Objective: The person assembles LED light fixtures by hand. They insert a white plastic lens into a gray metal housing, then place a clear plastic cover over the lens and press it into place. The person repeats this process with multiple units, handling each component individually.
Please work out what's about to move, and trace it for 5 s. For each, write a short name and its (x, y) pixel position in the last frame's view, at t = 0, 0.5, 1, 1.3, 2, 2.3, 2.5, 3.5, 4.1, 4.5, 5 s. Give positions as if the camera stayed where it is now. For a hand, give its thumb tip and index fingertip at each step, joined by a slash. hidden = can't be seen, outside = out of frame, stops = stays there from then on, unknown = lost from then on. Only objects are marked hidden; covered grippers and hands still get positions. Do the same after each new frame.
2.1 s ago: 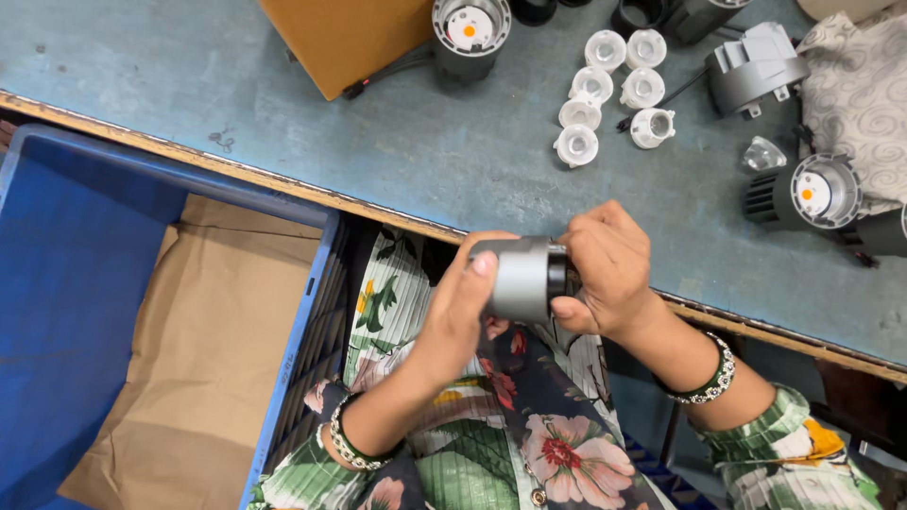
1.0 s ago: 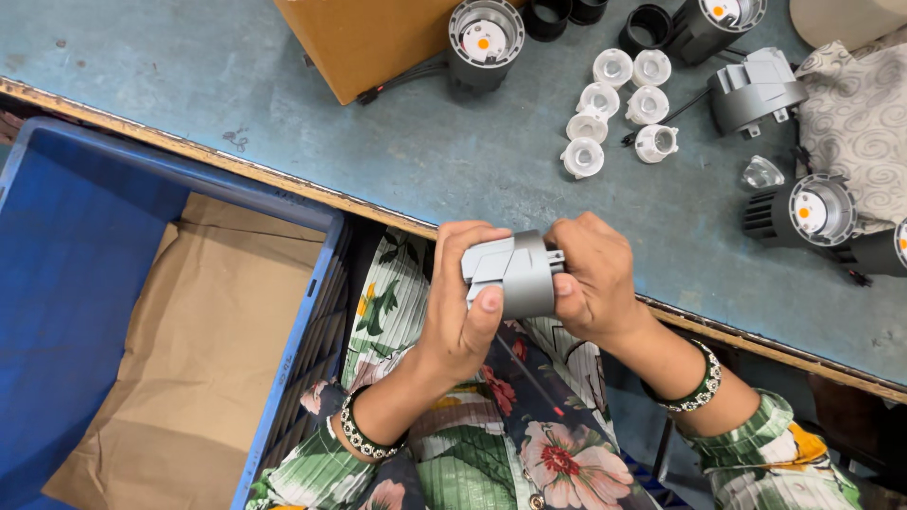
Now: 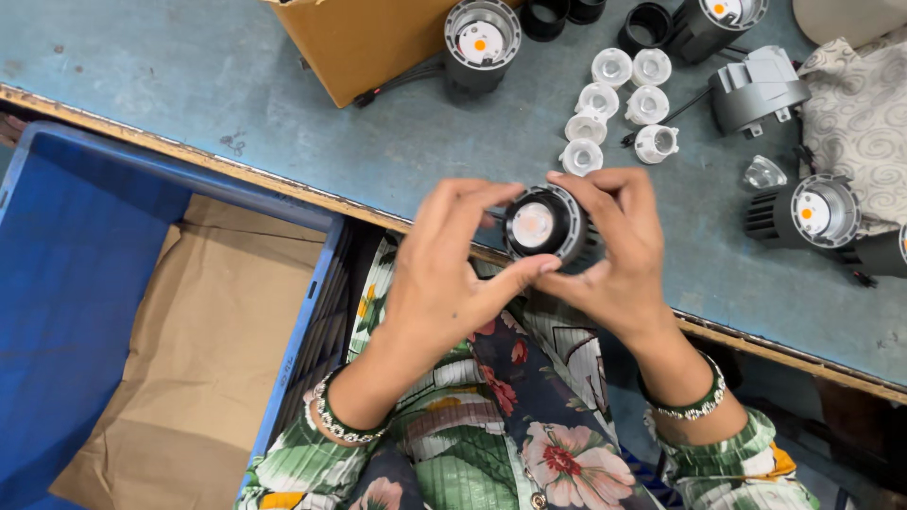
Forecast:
gray metal LED housing with cable: (556, 229) (571, 255) (563, 252) (564, 230) (587, 246) (583, 235) (576, 235) (589, 234) (589, 243) (581, 245) (588, 189)
black plastic lens retaining ring: (539, 224) (553, 253) (536, 248) (555, 229) (584, 242) (582, 230) (578, 231) (598, 228) (596, 238) (587, 238) (593, 163)
left hand: (548, 265)/(513, 188) (567, 294)/(542, 218) (555, 281)/(526, 212) (545, 281)/(516, 194) (584, 286)/(603, 209) (591, 265)/(586, 189) (596, 271)/(573, 186) (616, 291)/(603, 188) (615, 277)/(570, 184) (593, 274)/(582, 201) (583, 219)/(566, 144)
right hand: (526, 260)/(560, 181) (605, 303)/(605, 207) (622, 252)/(594, 214) (630, 196)/(573, 187) (587, 183)/(539, 197) (602, 183)/(577, 201) (614, 191)/(581, 202) (600, 177)/(582, 176) (604, 185)/(582, 201) (586, 191)/(563, 191) (624, 161)/(556, 159)

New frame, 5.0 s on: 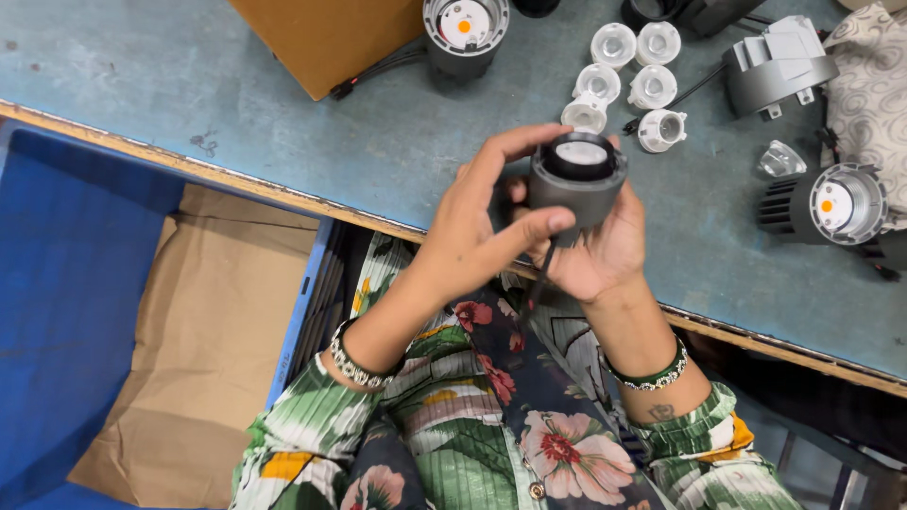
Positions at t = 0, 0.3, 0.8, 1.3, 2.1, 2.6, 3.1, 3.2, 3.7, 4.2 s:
gray metal LED housing with cable: (577, 184) (567, 193) (544, 206) (474, 220) (523, 245) (538, 253) (523, 258) (522, 260) (514, 261) (525, 236)
black plastic lens retaining ring: (581, 156) (571, 164) (530, 197) (441, 196) (487, 228) (496, 252) (494, 262) (492, 265) (483, 272) (526, 228)
left hand: (566, 222)/(547, 139) (548, 220)/(542, 146) (520, 224)/(488, 139) (451, 214)/(436, 188) (491, 277)/(473, 214) (511, 283)/(489, 217) (511, 298)/(482, 226) (507, 302)/(482, 229) (500, 308)/(476, 232) (562, 311)/(521, 169)
right hand: (619, 149)/(544, 151) (620, 150)/(541, 157) (612, 208)/(557, 158) (481, 248)/(481, 201) (563, 252)/(539, 209) (589, 237)/(535, 214) (577, 220)/(512, 226) (575, 218)/(510, 227) (564, 211)/(498, 228) (573, 199)/(518, 198)

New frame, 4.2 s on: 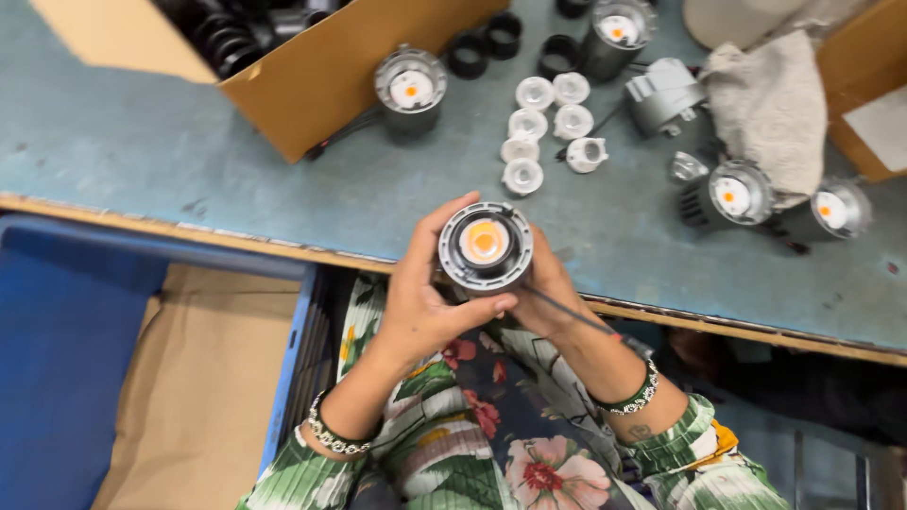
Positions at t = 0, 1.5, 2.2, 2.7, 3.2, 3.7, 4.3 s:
gray metal LED housing with cable: (485, 248) (438, 323) (444, 320) (361, 292) (386, 303) (467, 323) (456, 252)
black plastic lens retaining ring: (485, 241) hidden hidden (366, 268) (391, 283) (471, 322) (488, 250)
left hand: (521, 301)/(472, 190) (437, 279)/(429, 279) (457, 335)/(440, 299) (339, 280)/(372, 265) (368, 291)/(383, 280) (435, 297)/(467, 288) (419, 226)/(453, 213)
right hand: (522, 215)/(477, 220) (458, 263)/(462, 257) (493, 348)/(495, 340) (563, 269)/(573, 257) (545, 265)/(553, 252) (499, 345)/(501, 328) (466, 278)/(502, 225)

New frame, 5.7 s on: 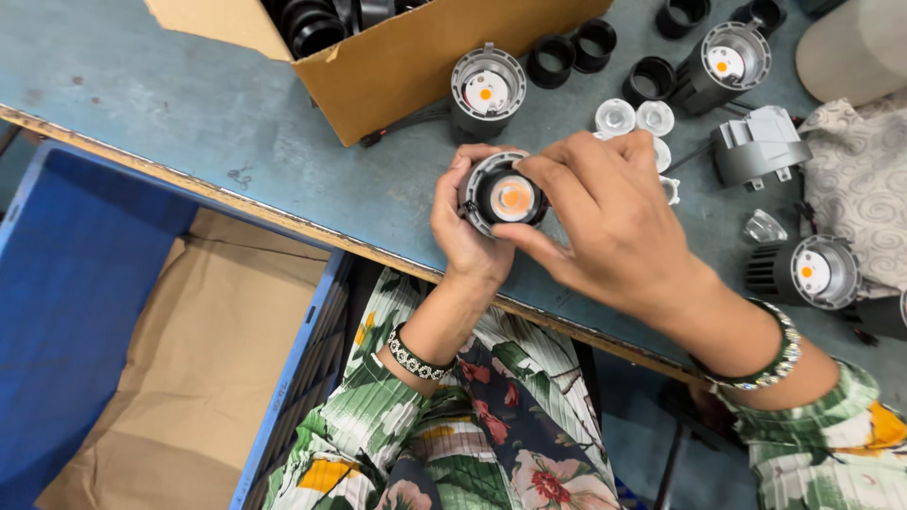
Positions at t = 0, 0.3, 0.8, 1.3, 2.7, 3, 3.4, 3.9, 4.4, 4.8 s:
gray metal LED housing with cable: (500, 194) (501, 198) (501, 198) (497, 200) (492, 199) (485, 196) (488, 195) (509, 192) (496, 209) (499, 212)
black plastic lens retaining ring: (512, 197) (522, 198) (527, 198) (517, 202) (521, 198) (499, 199) (505, 199) (515, 190) (507, 215) (502, 219)
left hand: (457, 162)/(489, 154) (454, 167)/(489, 160) (458, 168)/(494, 160) (449, 169)/(482, 162) (446, 176)/(482, 161) (439, 169)/(474, 157) (441, 172)/(476, 158) (454, 167)/(498, 151) stops
right hand: (505, 234)/(524, 163) (520, 241)/(546, 156) (523, 226)/(541, 164) (507, 240)/(545, 177) (505, 231)/(534, 166) (515, 234)/(501, 171) (495, 238)/(513, 165) (531, 225)/(514, 151) (512, 253)/(526, 184) (514, 264)/(498, 179)

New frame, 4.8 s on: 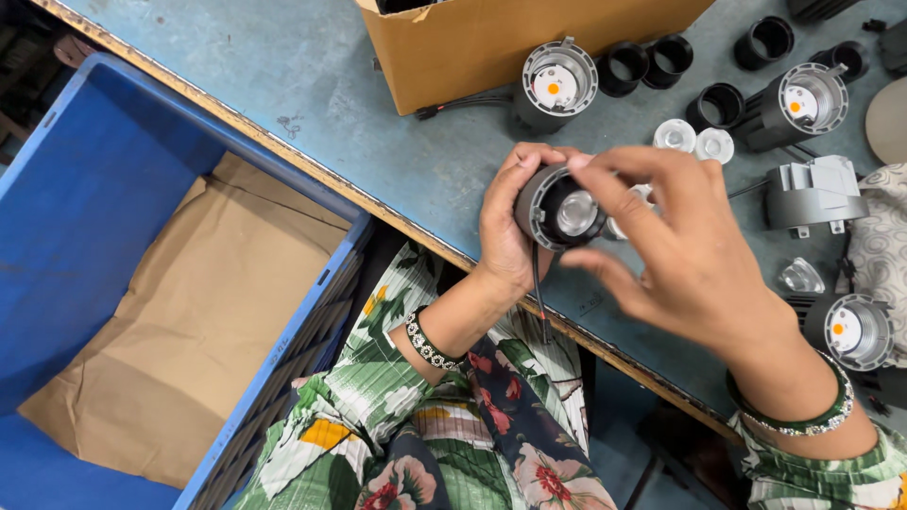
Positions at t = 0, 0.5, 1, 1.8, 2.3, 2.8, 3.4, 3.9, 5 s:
right hand: (573, 262)/(584, 171) (563, 256)/(601, 186) (590, 265)/(596, 192) (584, 250)/(591, 186) (581, 251)/(561, 199) (575, 245)/(573, 184) (572, 254)/(574, 189) (568, 251)/(577, 182) (571, 249)/(600, 182)

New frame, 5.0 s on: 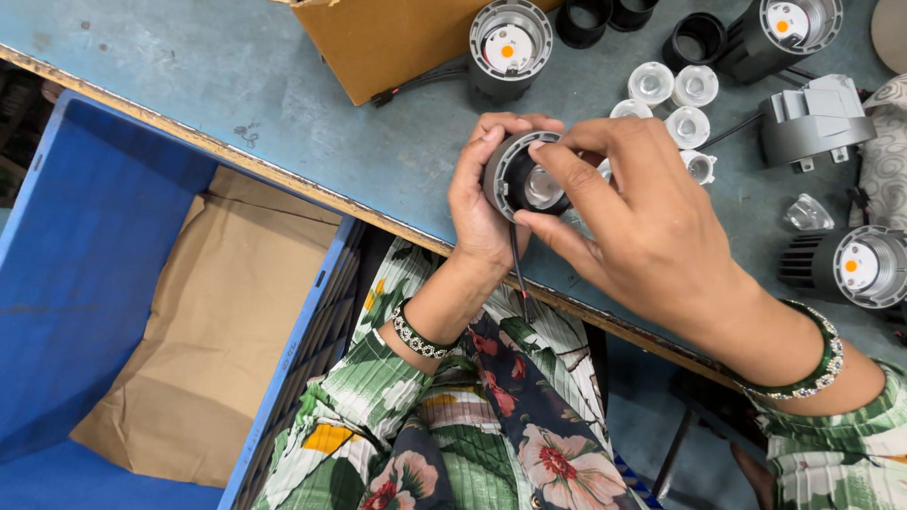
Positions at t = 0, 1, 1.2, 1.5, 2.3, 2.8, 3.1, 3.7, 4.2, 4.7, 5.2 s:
right hand: (535, 224)/(550, 151) (559, 224)/(544, 158) (555, 221)/(542, 154) (546, 216)/(547, 145) (531, 219)/(570, 149) (530, 240)/(546, 145) (544, 218)/(517, 174) (528, 228)/(548, 141) (556, 212)/(523, 159) (550, 210)/(522, 163) (541, 217)/(536, 142)

